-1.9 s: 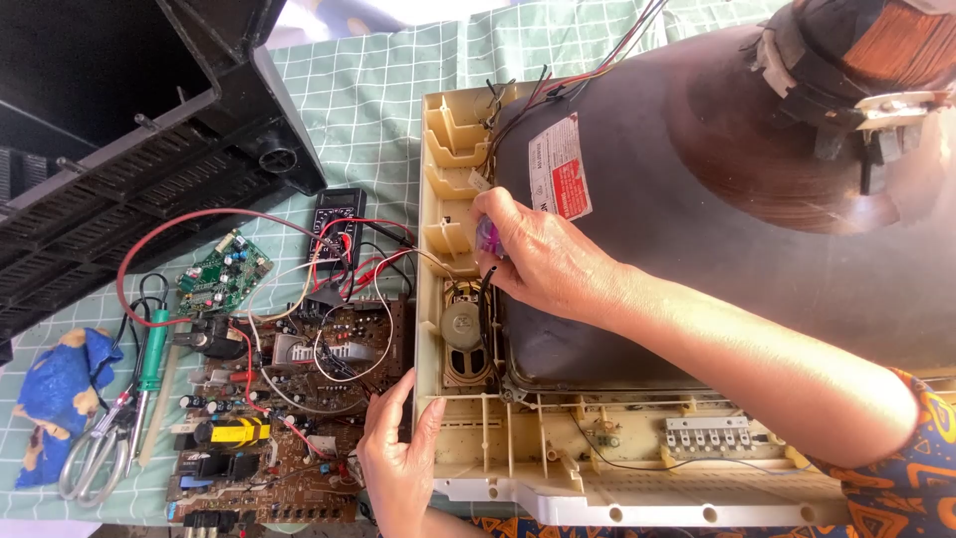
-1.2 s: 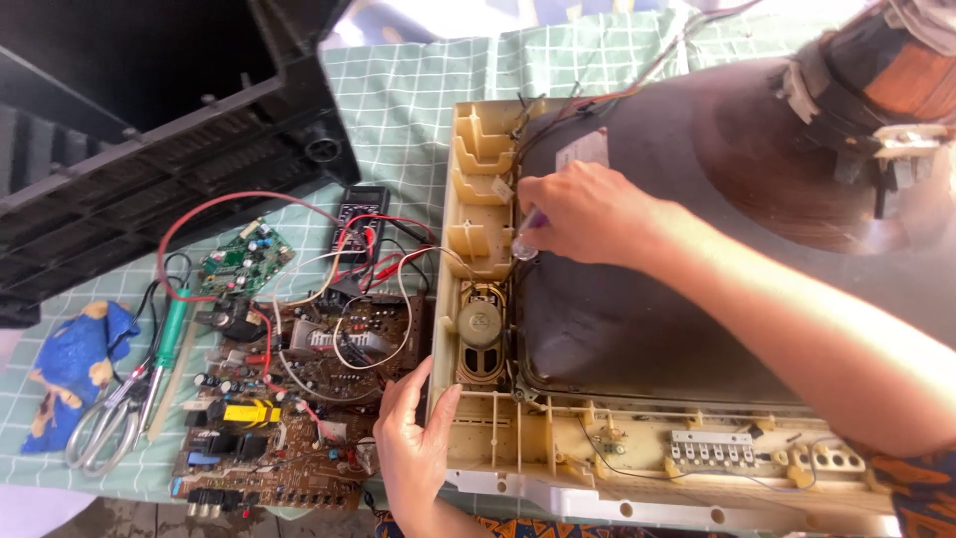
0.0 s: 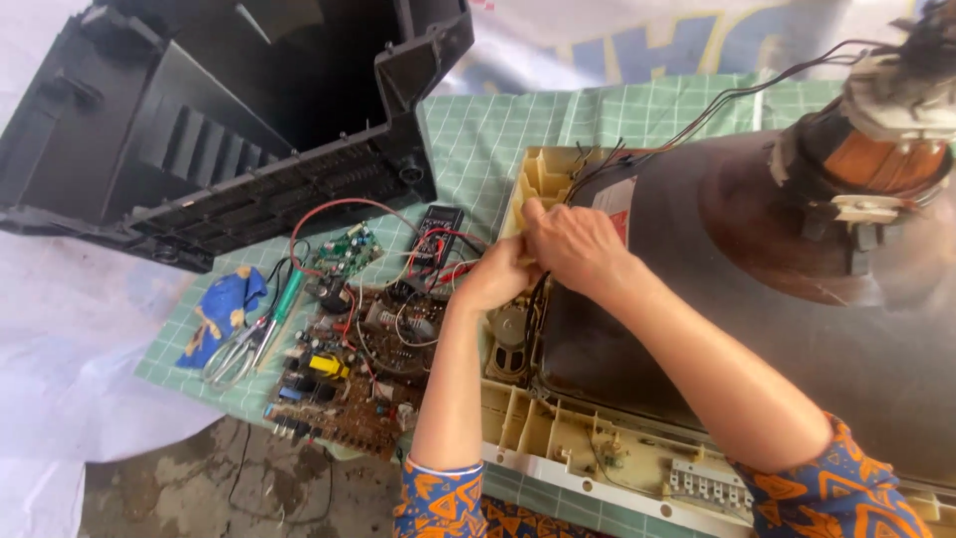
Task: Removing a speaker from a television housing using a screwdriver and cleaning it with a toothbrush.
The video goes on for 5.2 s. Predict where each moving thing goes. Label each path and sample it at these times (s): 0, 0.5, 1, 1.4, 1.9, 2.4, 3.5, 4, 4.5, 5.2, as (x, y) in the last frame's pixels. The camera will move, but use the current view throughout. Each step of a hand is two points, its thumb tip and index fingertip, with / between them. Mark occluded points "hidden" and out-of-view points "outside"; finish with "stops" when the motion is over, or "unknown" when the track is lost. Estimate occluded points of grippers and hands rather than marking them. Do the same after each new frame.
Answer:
left hand: (539, 277)/(548, 261) (537, 267)/(546, 259) (543, 263)/(540, 266) (545, 261)/(536, 263) (548, 257)/(540, 256) (546, 262)/(547, 243) stops
right hand: (535, 232)/(546, 230) (524, 226)/(550, 234) (524, 237)/(543, 231) (523, 231)/(543, 235) (529, 233)/(557, 236) (530, 245)/(544, 236) (536, 245)/(539, 229) (541, 250)/(540, 228) (535, 242)/(539, 229) (538, 251)/(533, 231)

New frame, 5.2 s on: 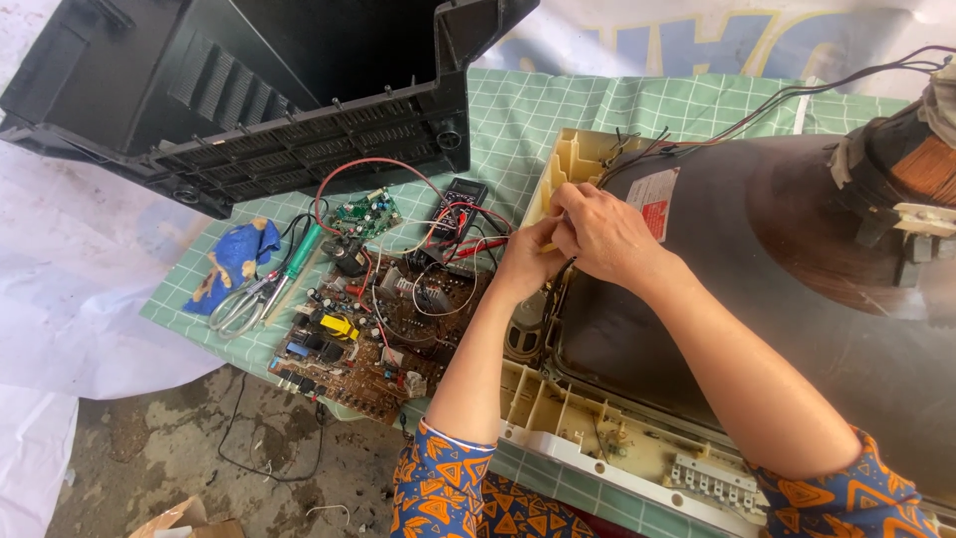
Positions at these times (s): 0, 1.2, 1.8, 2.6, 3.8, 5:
left hand: (569, 247)/(571, 246) (572, 244)/(574, 238) (573, 247)/(577, 234) (577, 250)/(576, 247) (575, 244)/(580, 225) (577, 243)/(583, 232)
right hand: (568, 232)/(565, 211) (562, 228)/(569, 201) (566, 234)/(569, 196) (571, 227)/(578, 202) (566, 235)/(576, 196) (566, 231)/(578, 194)

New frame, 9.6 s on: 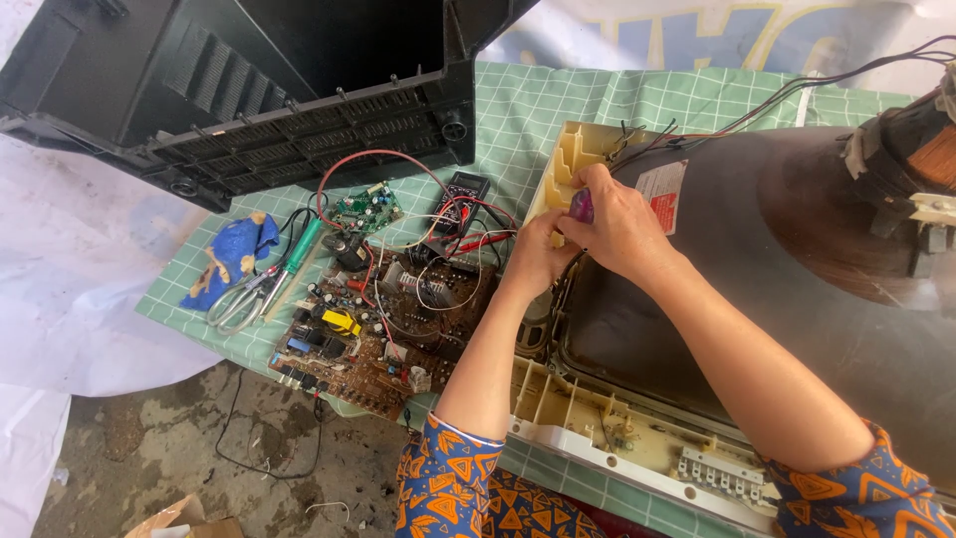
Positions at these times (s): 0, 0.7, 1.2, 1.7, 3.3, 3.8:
purple-handled screwdriver: (581, 206) (579, 206) (578, 206) (584, 196) outside outside
left hand: (577, 242)/(585, 224) (576, 249)/(589, 224) (575, 242)/(581, 224) (588, 239)/(583, 194) outside outside
right hand: (563, 231)/(579, 189) (569, 237)/(584, 192) (565, 233)/(581, 195) (567, 219)/(588, 185) outside outside

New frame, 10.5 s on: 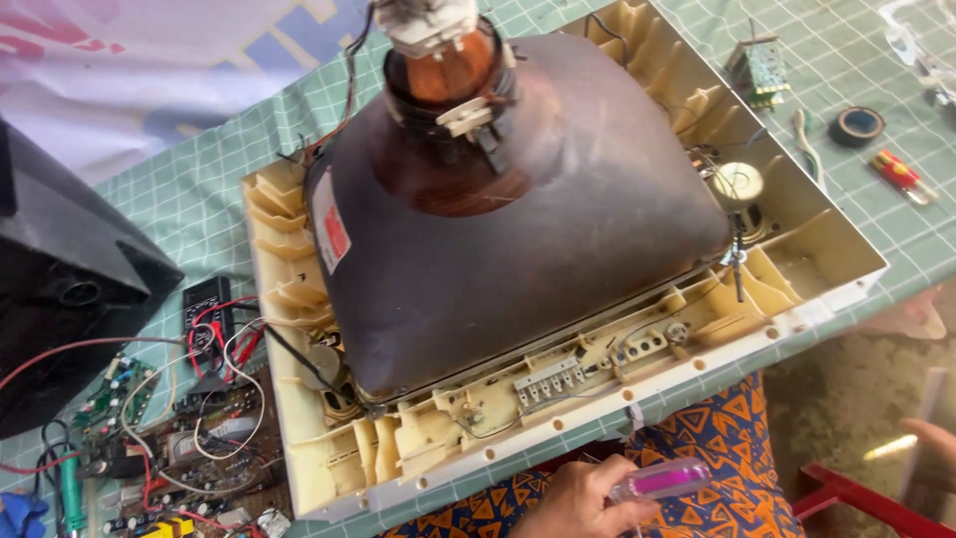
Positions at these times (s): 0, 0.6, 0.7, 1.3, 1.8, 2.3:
black smartphone: hidden (837, 362) (828, 363) (809, 367) stops
left hand: (651, 509)/(644, 486) (644, 501)/(625, 495) stops
right hand: (886, 421)/(874, 437) (807, 383)/(867, 380) (802, 383)/(859, 373) (783, 385)/(840, 364) stops

